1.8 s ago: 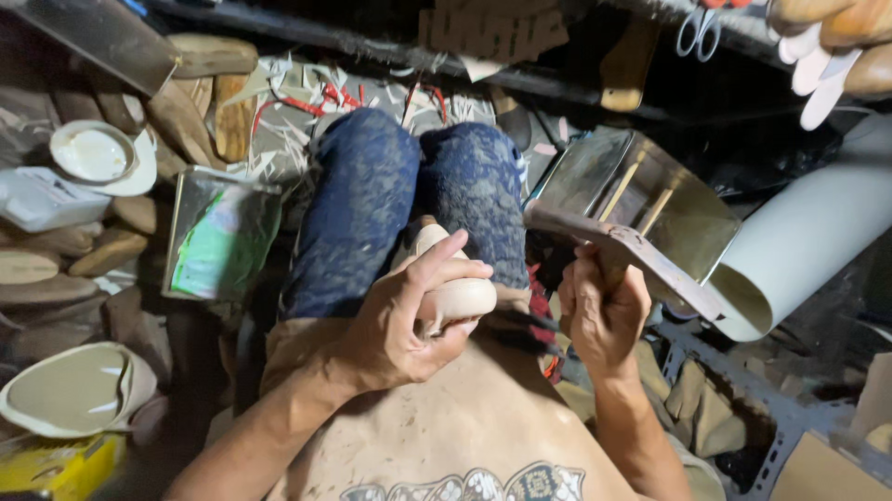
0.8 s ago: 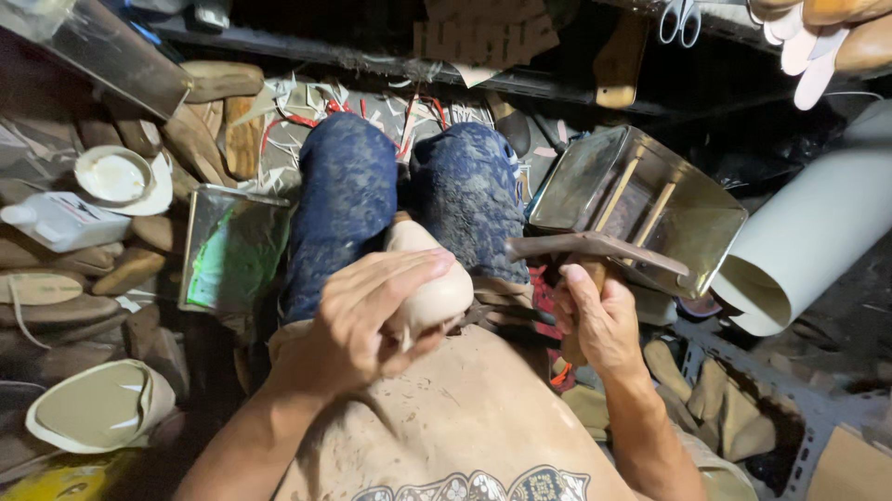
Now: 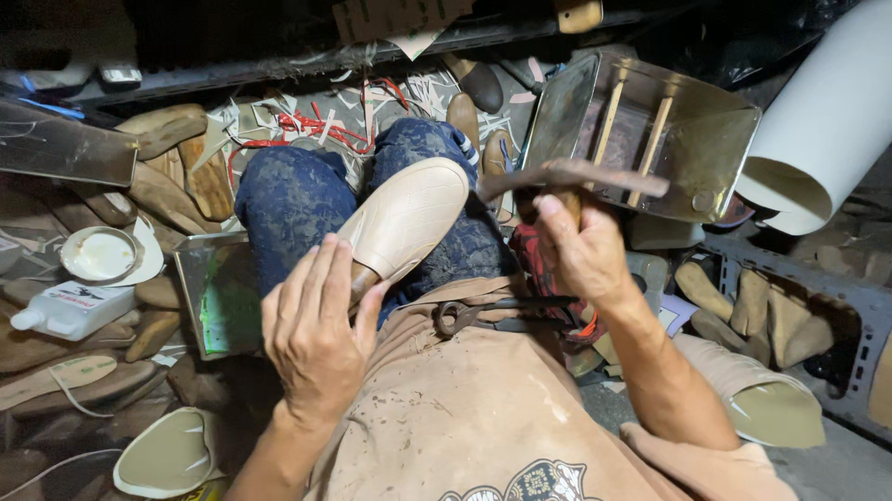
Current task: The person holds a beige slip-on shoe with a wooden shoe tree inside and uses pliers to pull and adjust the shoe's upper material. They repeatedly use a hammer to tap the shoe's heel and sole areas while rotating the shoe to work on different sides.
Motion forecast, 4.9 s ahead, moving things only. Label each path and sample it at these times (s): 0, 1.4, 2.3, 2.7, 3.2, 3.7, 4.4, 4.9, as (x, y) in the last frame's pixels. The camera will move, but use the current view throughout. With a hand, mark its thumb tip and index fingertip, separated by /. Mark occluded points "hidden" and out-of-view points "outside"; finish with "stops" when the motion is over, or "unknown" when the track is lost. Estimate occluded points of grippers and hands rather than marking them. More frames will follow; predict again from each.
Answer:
beige slip-on shoe with wooden last: (393, 234) (385, 236) (380, 237) (379, 233) (369, 234) (360, 228) (367, 238) (364, 241)
cobbler's hammer with wooden handle: (569, 188) (466, 171) (549, 256) (488, 221) (511, 109) outside stops
left hand: (385, 291)/(346, 251) (375, 287)/(346, 255) (374, 283)/(341, 248) (378, 291)/(346, 257) (383, 286)/(372, 247) (294, 222)/(355, 188) (298, 236)/(374, 204) (298, 237)/(372, 206)
right hand: (547, 210)/(548, 236) (461, 210)/(462, 226) (522, 270)/(516, 285) (492, 226)/(489, 218) unknown

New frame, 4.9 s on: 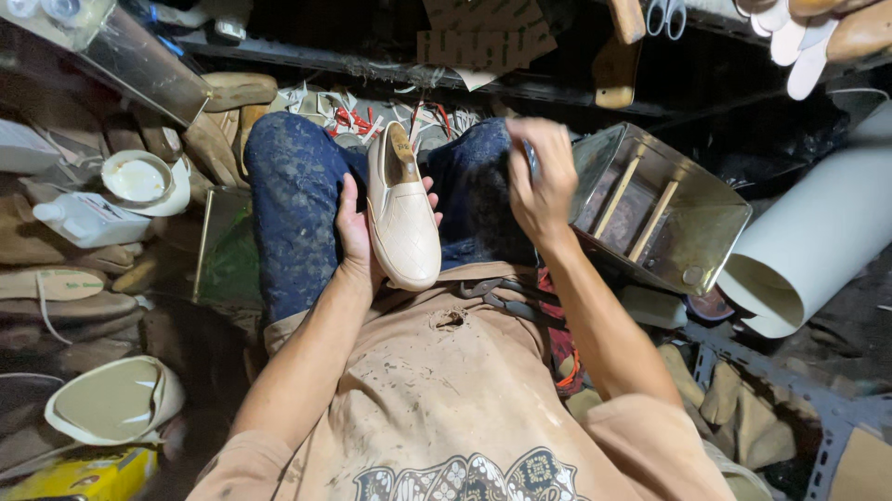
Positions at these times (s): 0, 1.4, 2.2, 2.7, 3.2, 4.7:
beige slip-on shoe with wooden last: (403, 207) (467, 154) (480, 161) (478, 171) (481, 187) (453, 182)
metal pliers with dark grey handles: (502, 295) (530, 207) (523, 192) (548, 195) (549, 214) (532, 229)
left hand: (348, 186)/(418, 180) (461, 149)/(459, 149) (471, 157)/(469, 162) (488, 185)/(483, 162) (491, 218)/(493, 151) (452, 167)/(469, 140)
right hand: (519, 154)/(510, 141) (536, 240)/(526, 247) (544, 221)/(520, 244) (570, 227)/(573, 250) (571, 243)/(563, 221) (530, 261)/(535, 268)

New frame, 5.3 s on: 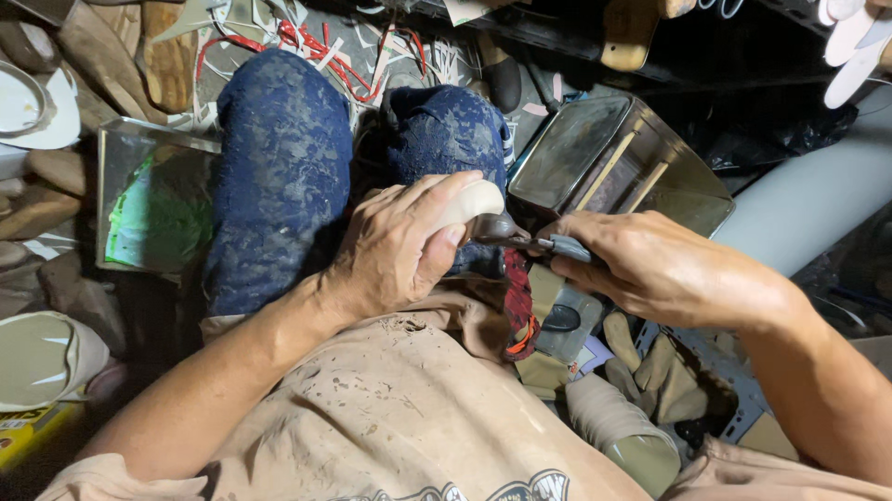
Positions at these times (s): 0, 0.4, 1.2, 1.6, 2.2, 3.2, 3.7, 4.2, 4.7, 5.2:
beige slip-on shoe with wooden last: (449, 212) (442, 209) (435, 204) (430, 200) (444, 225) (438, 215) stops
metal pliers with dark grey handles: (527, 241) (522, 250) (496, 256) (492, 232) (494, 277) (507, 262) (516, 257) (505, 251) (493, 271) (496, 276)
left hand: (455, 238)/(476, 184) (449, 227)/(471, 182) (439, 208)/(455, 171) (437, 198)/(458, 168) (462, 241)/(473, 201) (443, 208)/(468, 170) (443, 212)/(467, 172) (446, 221)/(469, 180) (444, 218)/(464, 183) (445, 217)/(469, 174)
right hand: (561, 281)/(553, 267) (576, 277)/(552, 243) (516, 292)/(484, 256) (515, 267)/(513, 267) (513, 314)/(523, 300) (515, 299)/(501, 290) (539, 296)/(529, 293) (516, 288)/(512, 282) (509, 311)/(491, 288) (515, 311)/(509, 279)

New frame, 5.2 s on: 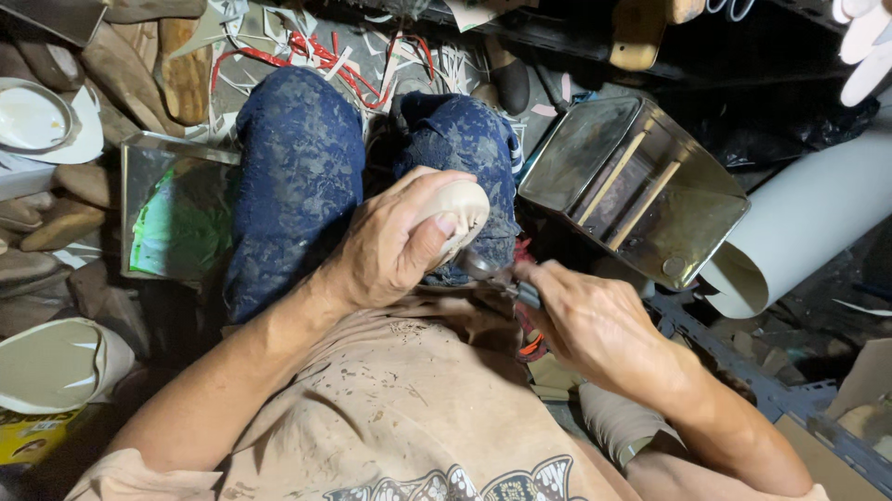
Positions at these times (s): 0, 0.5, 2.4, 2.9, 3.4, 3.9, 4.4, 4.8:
beige slip-on shoe with wooden last: (443, 216) (440, 218) (378, 256) (377, 254) (382, 251) (387, 248) (398, 232) (402, 249)
cobbler's hammer with wooden handle: (684, 10) (684, 10) (582, 270) (572, 258) (593, 234) (613, 246) (538, 242) (629, 236)
metal pliers with dark grey handles: (505, 280) (507, 258) (455, 321) stops
left hand: (451, 224)/(475, 181) (453, 228)/(475, 186) (494, 259)/(480, 220) (492, 258)/(476, 210) (492, 259)/(479, 213) (487, 250)/(478, 210) (460, 212)/(461, 180) (478, 228)/(479, 187)
right hand: (524, 314)/(517, 282) (515, 298)/(516, 297) (552, 300)/(547, 266) (521, 279)/(524, 275) (553, 256)/(541, 252) (554, 262)/(544, 259) (518, 254)/(512, 243) (564, 238)/(535, 234)

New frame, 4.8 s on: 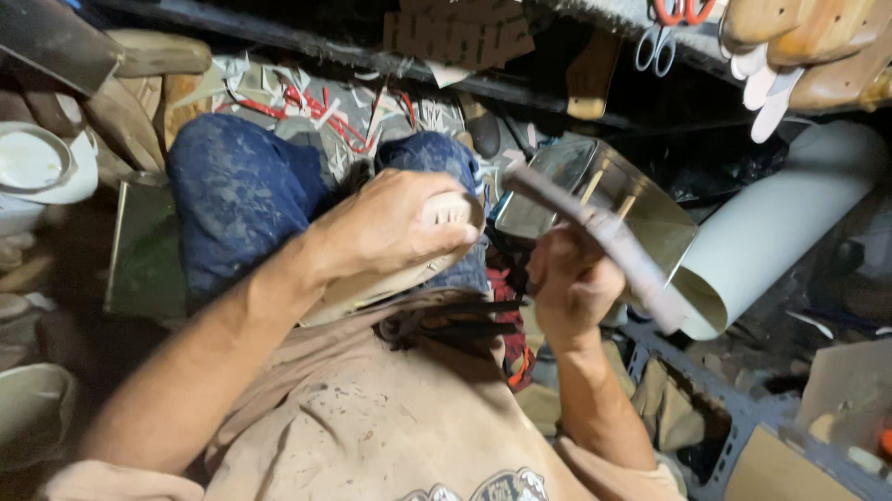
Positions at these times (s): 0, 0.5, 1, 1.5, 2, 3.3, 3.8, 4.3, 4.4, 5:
beige slip-on shoe with wooden last: (397, 257) (379, 236) (376, 244) (384, 241) (371, 235) (376, 225) (376, 247) (371, 255) stops
cobbler's hammer with wooden handle: (592, 237) (691, 267) (486, 237) (469, 234) (619, 256) (612, 261) (589, 266) (592, 274) (576, 283) (544, 265)
left hand: (465, 236)/(464, 203) (439, 251)/(390, 176) (444, 261)/(394, 190) (444, 257)/(401, 186) (437, 271)/(415, 179) (428, 251)/(396, 177) (484, 265)/(454, 215) (481, 255)/(446, 229) stops
right hand: (539, 238)/(515, 239) (606, 267)/(573, 244) (456, 253)/(473, 248) (452, 254)/(460, 242) (582, 260)/(553, 269) (574, 270)/(563, 270) (562, 277)/(549, 277) (532, 287)/(529, 271) (519, 286)/(517, 274) (519, 282)/(516, 273)

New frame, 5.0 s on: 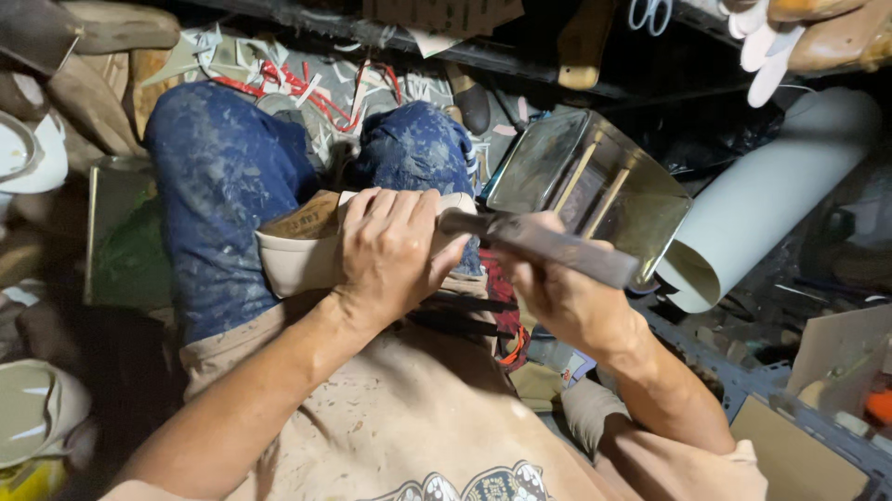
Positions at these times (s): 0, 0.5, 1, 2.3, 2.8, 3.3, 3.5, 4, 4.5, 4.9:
beige slip-on shoe with wooden last: (355, 241) (358, 238) (370, 231) (374, 216) (377, 215) (377, 214) (373, 223) (373, 218) (372, 214) (350, 226)
cobbler's hammer with wooden handle: (537, 245) (562, 213) (564, 191) (582, 197) (536, 175) (486, 203) (452, 197) (482, 277) (489, 235) outside
left hand: (471, 241)/(435, 210) (468, 236)/(438, 203) (470, 236)/(441, 202) (373, 263)/(329, 219) (373, 261)/(330, 217) (368, 264)/(330, 221) (370, 261)/(330, 223) (367, 250)/(323, 221) (372, 255)/(326, 222) (391, 306)/(390, 286)
right hand: (512, 263)/(508, 254) (541, 228)/(538, 274) (542, 210)/(529, 238) (556, 212)/(557, 237) (518, 189)/(523, 191) (459, 225)/(453, 222) (435, 224)/(434, 211) (469, 289)/(453, 270) (484, 241)/(480, 239) outside

